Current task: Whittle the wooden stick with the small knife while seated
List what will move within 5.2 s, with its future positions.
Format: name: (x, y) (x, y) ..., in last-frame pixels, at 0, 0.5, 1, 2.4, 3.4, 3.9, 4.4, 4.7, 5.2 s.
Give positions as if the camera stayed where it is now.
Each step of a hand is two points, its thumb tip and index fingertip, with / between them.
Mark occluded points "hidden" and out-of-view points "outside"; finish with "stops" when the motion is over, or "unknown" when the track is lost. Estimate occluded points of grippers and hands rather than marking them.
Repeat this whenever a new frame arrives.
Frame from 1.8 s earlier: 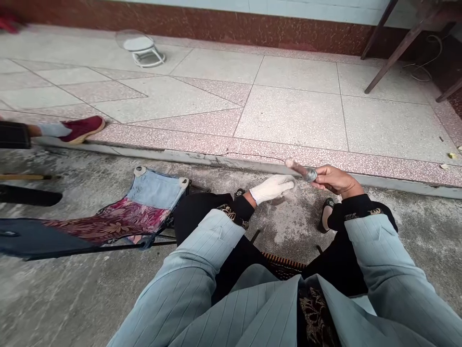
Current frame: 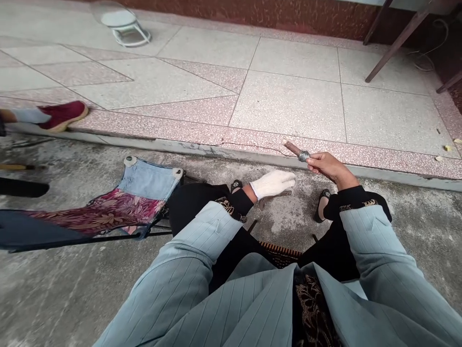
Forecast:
wooden stick with grey wrapping: (306, 158) (307, 196) (313, 179) (297, 177) (309, 157) (304, 192) (305, 166) (303, 197) (312, 156)
long grey binding strip: (283, 194) (276, 192) (278, 192) (281, 194) (284, 190) (274, 193) (276, 195) (281, 192) (295, 186)
left hand: (295, 182)/(294, 185) (291, 180)/(291, 183) (291, 180)/(289, 184) (289, 166)/(291, 168) (295, 178)/(298, 182) (290, 177)/(292, 179) (293, 184)/(293, 188) (293, 187)/(293, 190) (296, 186)/(296, 192)
right hand: (305, 160)/(308, 166) (313, 200)/(315, 201) (316, 183)/(318, 187) (301, 178)/(300, 185) (307, 159)/(302, 158) (310, 196)/(296, 193) (303, 172)/(304, 172) (308, 200)/(305, 201) (309, 158)/(308, 159)

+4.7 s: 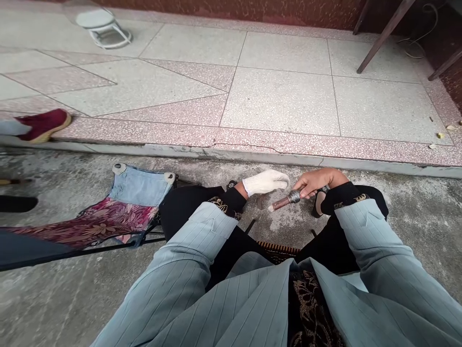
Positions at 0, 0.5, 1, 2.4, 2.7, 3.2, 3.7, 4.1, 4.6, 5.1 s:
wooden stick with grey wrapping: (297, 195) (305, 152) (297, 174) (302, 161) (304, 190) (299, 163) (308, 161) (303, 185) (302, 163) (300, 161)
long grey binding strip: (274, 191) (288, 184) (272, 188) (272, 201) (268, 207) (264, 203) (271, 198) (272, 203) stops
left hand: (287, 185)/(287, 188) (289, 184)/(290, 190) (284, 174)/(284, 177) (291, 181)/(287, 184) (294, 183)/(293, 185) (289, 185)/(284, 189) (288, 176)/(287, 182) (289, 186)/(286, 190) (286, 174)/(284, 179) (290, 185)/(288, 186)
right hand: (302, 197)/(300, 199) (302, 155)/(301, 156) (299, 180)/(290, 180) (300, 167)/(298, 164) (310, 195)/(301, 194) (298, 170)/(293, 158) (309, 166)/(295, 156) (303, 188)/(299, 186) (303, 167)/(291, 161) (299, 164)/(296, 162)

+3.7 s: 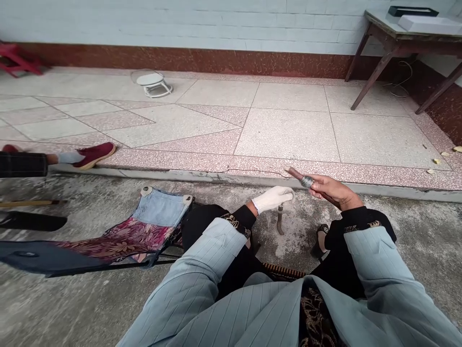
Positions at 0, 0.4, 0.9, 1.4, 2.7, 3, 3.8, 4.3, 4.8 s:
wooden stick with grey wrapping: (310, 183) (308, 205) (305, 185) (305, 183) (305, 214) (312, 181) (314, 180) (305, 214) (317, 178)
long grey binding strip: (279, 217) (280, 221) (279, 220) (281, 222) (281, 216) (281, 215) (281, 217) (282, 234) (281, 222)
left hand: (294, 196)/(293, 202) (295, 205)/(293, 209) (292, 195)/(291, 199) (296, 205)/(295, 207) (296, 203)/(295, 206) (298, 198)/(297, 204) (297, 197)/(296, 203) (297, 207)/(297, 210) (298, 196)/(298, 202)
right hand: (311, 187)/(300, 179) (308, 208)/(304, 206) (306, 188)/(296, 183) (304, 186)/(301, 184) (309, 216)/(304, 216) (311, 180)/(304, 178) (312, 181)/(306, 179) (311, 218)/(302, 217) (315, 177)/(312, 176)

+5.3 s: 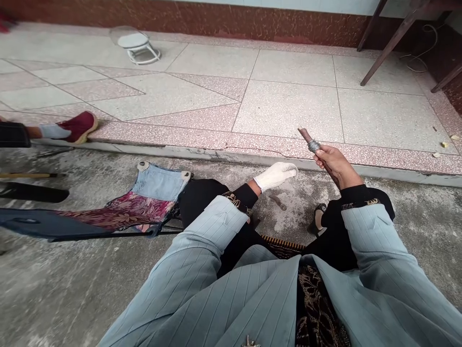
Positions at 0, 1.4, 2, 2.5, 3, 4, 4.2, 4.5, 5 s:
wooden stick with grey wrapping: (318, 154) (311, 153) (315, 153) (315, 152) (317, 160) (317, 149) (315, 171) (317, 172) (323, 150)
long grey binding strip: (277, 200) (281, 198) (277, 193) (277, 187) (274, 201) (271, 188) (270, 192) stops
left hand: (298, 172)/(297, 178) (304, 166)/(303, 167) (296, 162)/(298, 163) (293, 157)/(295, 159) (295, 165)/(296, 167) (298, 165)/(297, 170) (295, 174)/(294, 176) (299, 171)/(299, 175) (300, 168)/(300, 171)
right hand: (313, 151)/(313, 150) (307, 154)/(302, 148) (309, 146)/(307, 143) (310, 146)/(308, 142) (312, 147)/(310, 146) (311, 152)/(313, 157) (309, 175)/(311, 177) (316, 177)/(310, 177) (318, 144)/(319, 149)

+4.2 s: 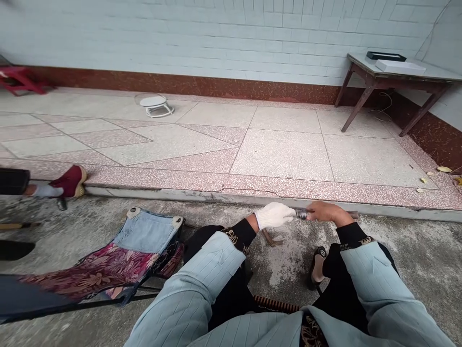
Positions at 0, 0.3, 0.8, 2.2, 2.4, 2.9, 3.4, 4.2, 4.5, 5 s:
wooden stick with grey wrapping: (312, 214) (313, 218) (316, 194) (302, 228) (314, 200) (315, 215) (316, 197) (302, 228) (309, 196) (315, 215)
left hand: (293, 218)/(292, 220) (296, 216)/(297, 220) (297, 212)/(297, 214) (295, 217)/(295, 218) (294, 207)/(294, 209) (295, 219)/(295, 220) (293, 206)/(293, 210) (293, 214)/(293, 217) (293, 207)/(292, 212) (294, 219)/(291, 223)
right hand: (307, 219)/(309, 220) (312, 223)/(307, 223) (311, 189)/(313, 193) (308, 232)/(309, 234) (312, 205)/(311, 208) (309, 219)/(306, 216) (314, 199)/(311, 200) (308, 234)/(298, 232) (308, 200)/(303, 198) (306, 220)/(304, 218)

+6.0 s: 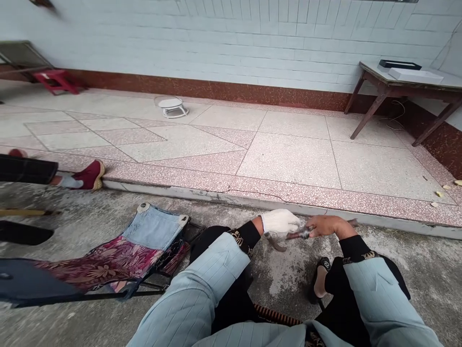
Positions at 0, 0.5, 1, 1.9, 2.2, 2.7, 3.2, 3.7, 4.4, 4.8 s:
wooden stick with grey wrapping: (312, 231) (319, 202) (318, 231) (315, 206) (311, 235) (313, 200) (318, 206) (316, 209) (307, 204) (307, 233)
long grey binding strip: (276, 245) (277, 247) (283, 247) (288, 236) (282, 234) (278, 233) (272, 232) (282, 246) (278, 241) (275, 238)
left hand: (301, 231)/(297, 232) (303, 222)/(302, 227) (296, 226)/(294, 228) (301, 225)/(300, 229) (299, 219)/(299, 222) (300, 223)/(299, 227) (299, 218)/(298, 221) (303, 228)/(300, 231) (296, 229)/(293, 232) (290, 223)/(290, 227)
right hand: (310, 235)/(307, 235) (315, 201)/(314, 201) (313, 236)/(310, 234) (315, 211)/(313, 207) (316, 239)/(307, 236) (312, 205)/(309, 200) (318, 212)/(309, 207) (316, 214)/(314, 211) (305, 208)/(303, 205) (311, 239)/(300, 235)

